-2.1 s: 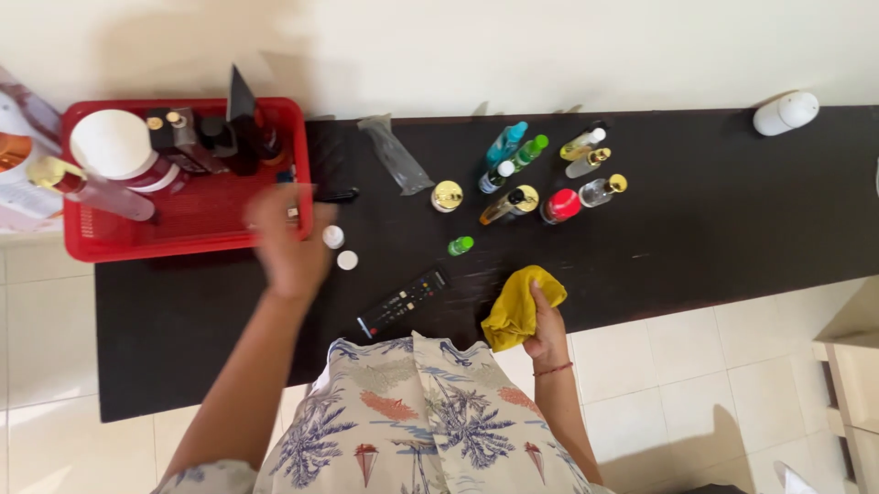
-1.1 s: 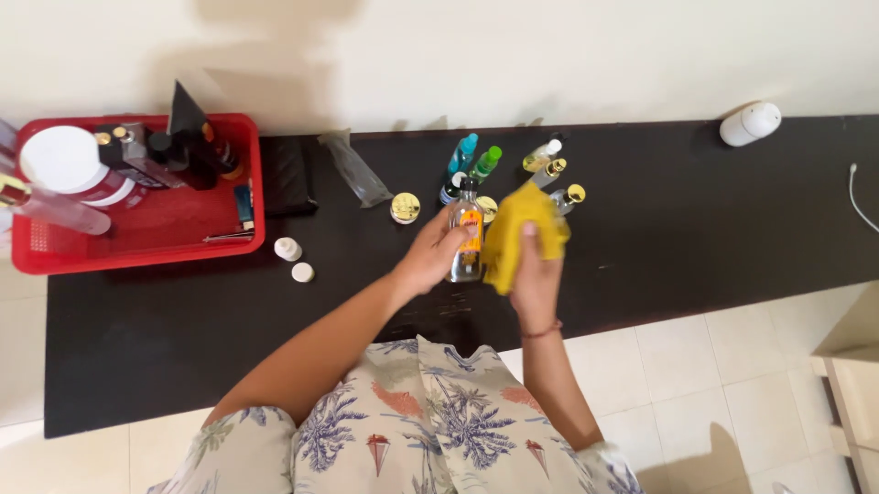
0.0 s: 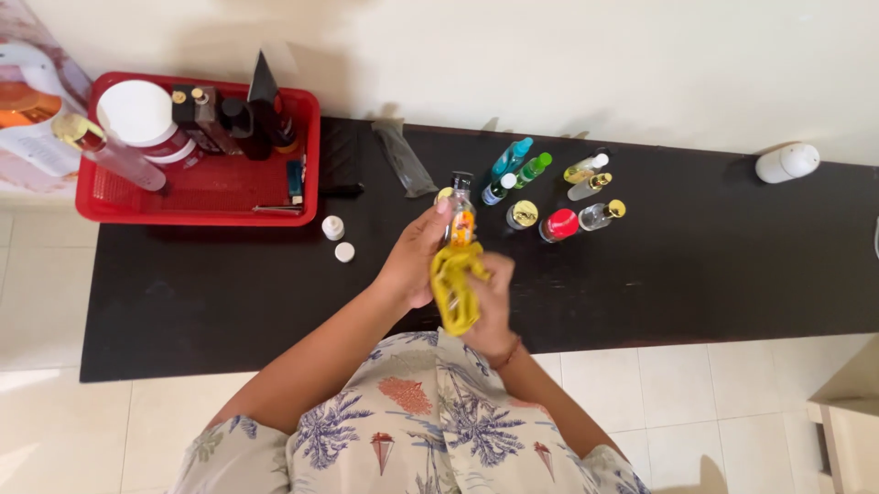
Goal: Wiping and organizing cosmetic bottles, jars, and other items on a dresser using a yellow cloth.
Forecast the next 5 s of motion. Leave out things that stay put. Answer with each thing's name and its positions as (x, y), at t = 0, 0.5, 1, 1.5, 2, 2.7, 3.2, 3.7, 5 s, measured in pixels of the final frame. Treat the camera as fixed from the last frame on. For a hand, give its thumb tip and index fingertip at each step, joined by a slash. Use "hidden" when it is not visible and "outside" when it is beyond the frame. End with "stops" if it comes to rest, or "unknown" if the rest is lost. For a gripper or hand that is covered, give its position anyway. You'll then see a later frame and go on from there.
yellow cloth: (455, 285) (457, 243) (427, 248) (406, 271) (396, 203) (303, 267) (392, 268) (459, 280) (551, 289)
black-capped bottle with orange label: (461, 224) (453, 213) (444, 203) (406, 216) (404, 265) (161, 185) (142, 174) (144, 176) (162, 177)
left hand: (438, 198)/(468, 209) (446, 232)/(460, 220) (425, 215)/(450, 200) (385, 211)/(417, 191) (383, 233)/(410, 210) (207, 189)/(141, 155) (175, 172)/(125, 157) (185, 183)/(116, 157) (519, 198)/(516, 171)
right hand: (458, 278)/(468, 258) (436, 252)/(452, 226) (422, 256)/(436, 224) (402, 275)/(410, 244) (382, 210)/(384, 184) (296, 245)/(294, 221) (389, 247)/(393, 222) (467, 259)/(470, 242) (564, 271)/(554, 266)

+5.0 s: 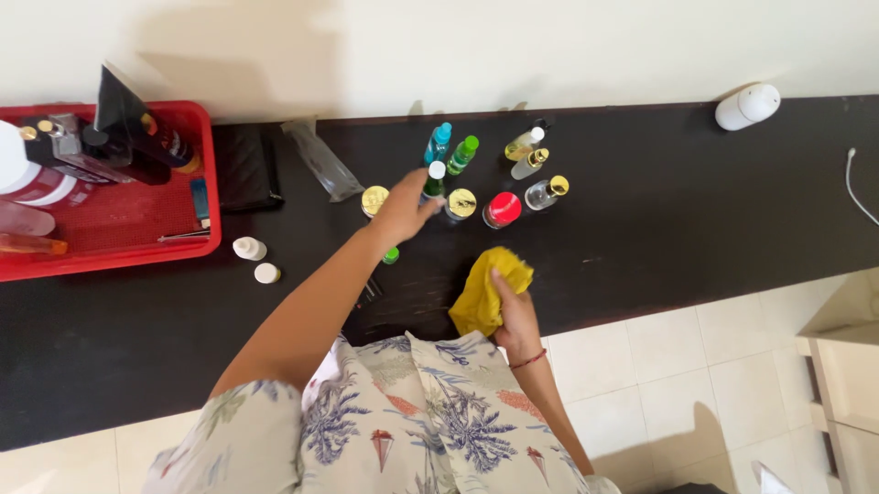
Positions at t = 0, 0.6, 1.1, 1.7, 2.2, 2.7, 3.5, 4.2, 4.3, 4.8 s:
yellow cloth: (486, 291) (419, 275) (416, 249) (388, 306) (391, 300) (409, 249) (382, 315) (301, 297) (308, 265) (305, 303)
dark green bottle with white cap: (434, 182) (411, 224) (391, 232) (365, 242) (356, 246) (375, 278) (353, 272) (273, 235) (267, 242) (226, 269)
left hand: (440, 199)/(433, 170) (394, 229)/(421, 234) (387, 238)/(412, 238) (359, 229)/(378, 232) (340, 228)/(378, 225) (400, 278)/(394, 264) (384, 283)/(371, 249) (275, 225)/(299, 216) (281, 232)/(300, 218) (261, 259)/(244, 237)
right hand: (496, 271)/(489, 264) (438, 257)/(438, 241) (397, 252)/(402, 231) (378, 307)/(380, 288) (386, 307)/(387, 283) (387, 239)/(389, 224) (383, 251)/(369, 238) (306, 303)/(296, 270) (299, 269)/(293, 233) (297, 258)/(296, 241)

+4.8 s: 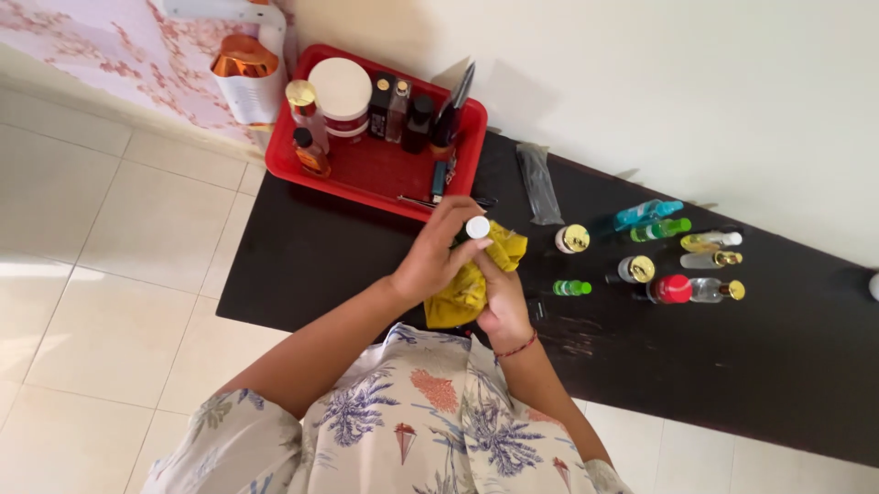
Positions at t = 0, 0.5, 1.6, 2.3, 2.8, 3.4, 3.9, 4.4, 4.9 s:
yellow cloth: (467, 285) (493, 299) (548, 309) (625, 363) (622, 373) (665, 289) (564, 279) (560, 286) (543, 272)
dark green bottle with white cap: (471, 235) (361, 138) hidden (332, 134) stops
clear bottle with gold cap: (714, 290) (714, 290) (714, 290) (714, 290) (706, 274) (666, 295) (592, 248) (543, 282) (525, 271)
left hand: (483, 236)/(477, 213) (368, 147)/(363, 133) (339, 123)/(334, 124) (642, 272)/(648, 255) (682, 284)/(688, 268) (640, 258)/(644, 254) (559, 227)/(576, 228) (543, 248)/(554, 248) (517, 233)/(537, 242)
right hand: (481, 245)/(476, 230) (496, 276)/(494, 259) (564, 289)/(555, 277) (646, 348)/(637, 339) (641, 360)/(632, 352) (662, 283)/(668, 268) (548, 283)/(564, 267) (554, 276)/(560, 267) (533, 265)/(546, 257)

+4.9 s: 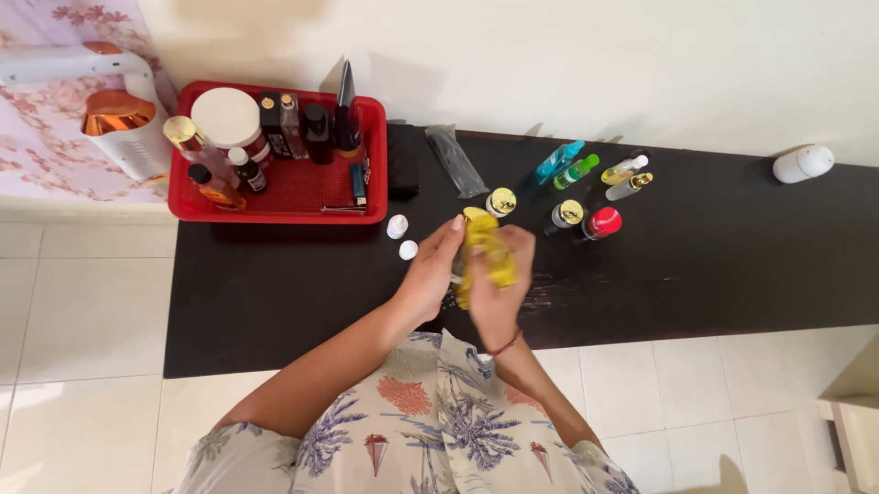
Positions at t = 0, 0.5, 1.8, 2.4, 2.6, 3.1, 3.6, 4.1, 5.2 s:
yellow cloth: (488, 254) (484, 274) (463, 250) (434, 268) (451, 242) (430, 283) (443, 282) (447, 286) (581, 302)
clear bottle with gold cap: (463, 258) (457, 275) (418, 237) (419, 234) (417, 235) (287, 172) hidden hidden (278, 181)
left hand: (456, 222)/(479, 225) (457, 237)/(461, 256) (404, 208)/(422, 211) (420, 223)/(430, 211) (432, 238)/(418, 212) (313, 183)/(296, 144) (283, 192)/(274, 176) (265, 185)/(265, 178) (515, 196)/(512, 169)
right hand: (476, 250)/(488, 238) (474, 267)/(483, 245) (462, 248)/(472, 221) (431, 248)/(439, 226) (452, 227)/(439, 211) (435, 242)/(417, 247) (453, 247)/(435, 247) (460, 255)/(441, 256) (613, 280)/(585, 272)

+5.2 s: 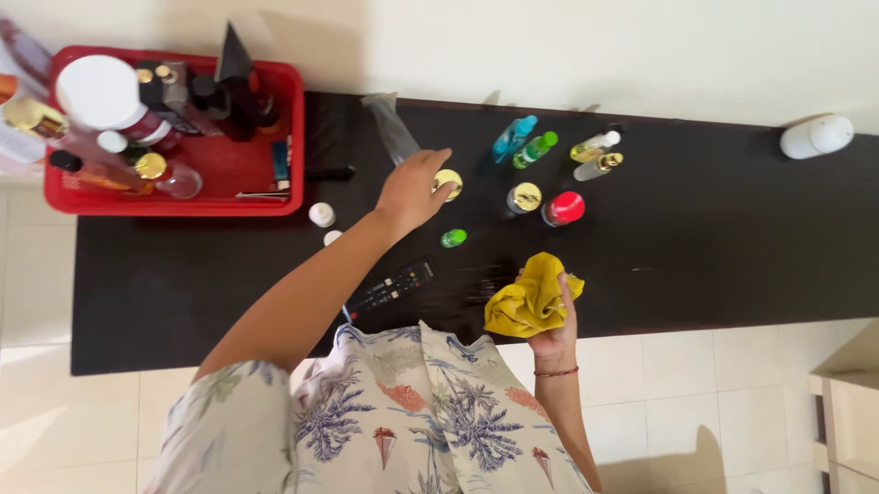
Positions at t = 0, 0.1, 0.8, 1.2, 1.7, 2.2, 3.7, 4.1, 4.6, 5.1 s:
yellow cloth: (530, 298) (535, 300) (546, 262) (464, 249) (440, 273) (466, 250) (412, 236) (368, 297) (393, 293) (425, 301)
teal spray bottle: (514, 137) (514, 137) (506, 184) (470, 184) (436, 202) (440, 228) (349, 223) (327, 218) (177, 118) (194, 128)
left hand: (452, 183)/(448, 152) (493, 171)/(484, 122) (511, 173)/(515, 162) (449, 197)/(470, 197) (411, 193)/(435, 172) (426, 205)/(444, 200) (362, 231)/(370, 199) (352, 243)/(336, 199) (210, 143)/(175, 102) (213, 147)/(185, 124)
right hand: (564, 274)/(537, 265) (558, 280)/(538, 270) (551, 253)/(548, 241) (450, 243)/(465, 223) (424, 263)/(438, 246) (458, 231)/(473, 212) (409, 223)/(401, 206) (366, 252)/(354, 247) (387, 274)/(396, 249) (421, 281)/(429, 264)

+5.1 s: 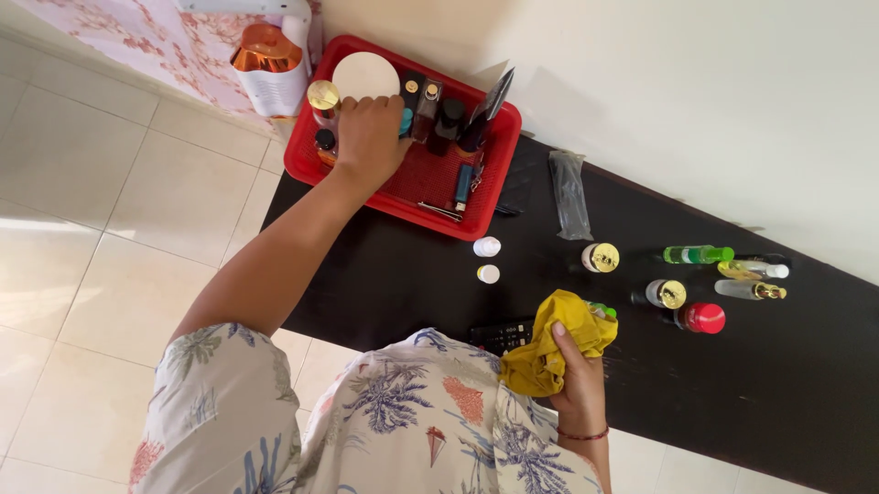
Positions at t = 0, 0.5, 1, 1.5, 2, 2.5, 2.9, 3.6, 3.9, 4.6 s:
yellow cloth: (552, 344) (557, 344) (594, 354) (620, 390) (674, 360) (642, 334) (634, 341) (599, 368) (605, 355) (624, 335)
teal spray bottle: (405, 122) (387, 125) (369, 128) stops
tall green bottle with green cap: (698, 254) (698, 254) (698, 254) (698, 254) (696, 261) (662, 285) (655, 294) (640, 302) (651, 303) (659, 294)
left hand: (409, 142)/(400, 116) (391, 133)/(388, 99) (533, 190)/(543, 158) (668, 252)/(679, 206) (700, 253)/(692, 245) (631, 263)/(641, 264) (627, 275)/(644, 264) (615, 278)/(633, 277) (615, 279)/(634, 292) (614, 283)/(635, 285)
right hand: (559, 326)/(562, 310) (567, 328)/(568, 310) (614, 346)/(600, 330) (633, 376)/(628, 362) (734, 351)/(697, 326) (622, 322)/(649, 312) (614, 325)/(643, 316) (585, 352)/(616, 338) (581, 351)/(614, 336) (608, 334)/(641, 319)

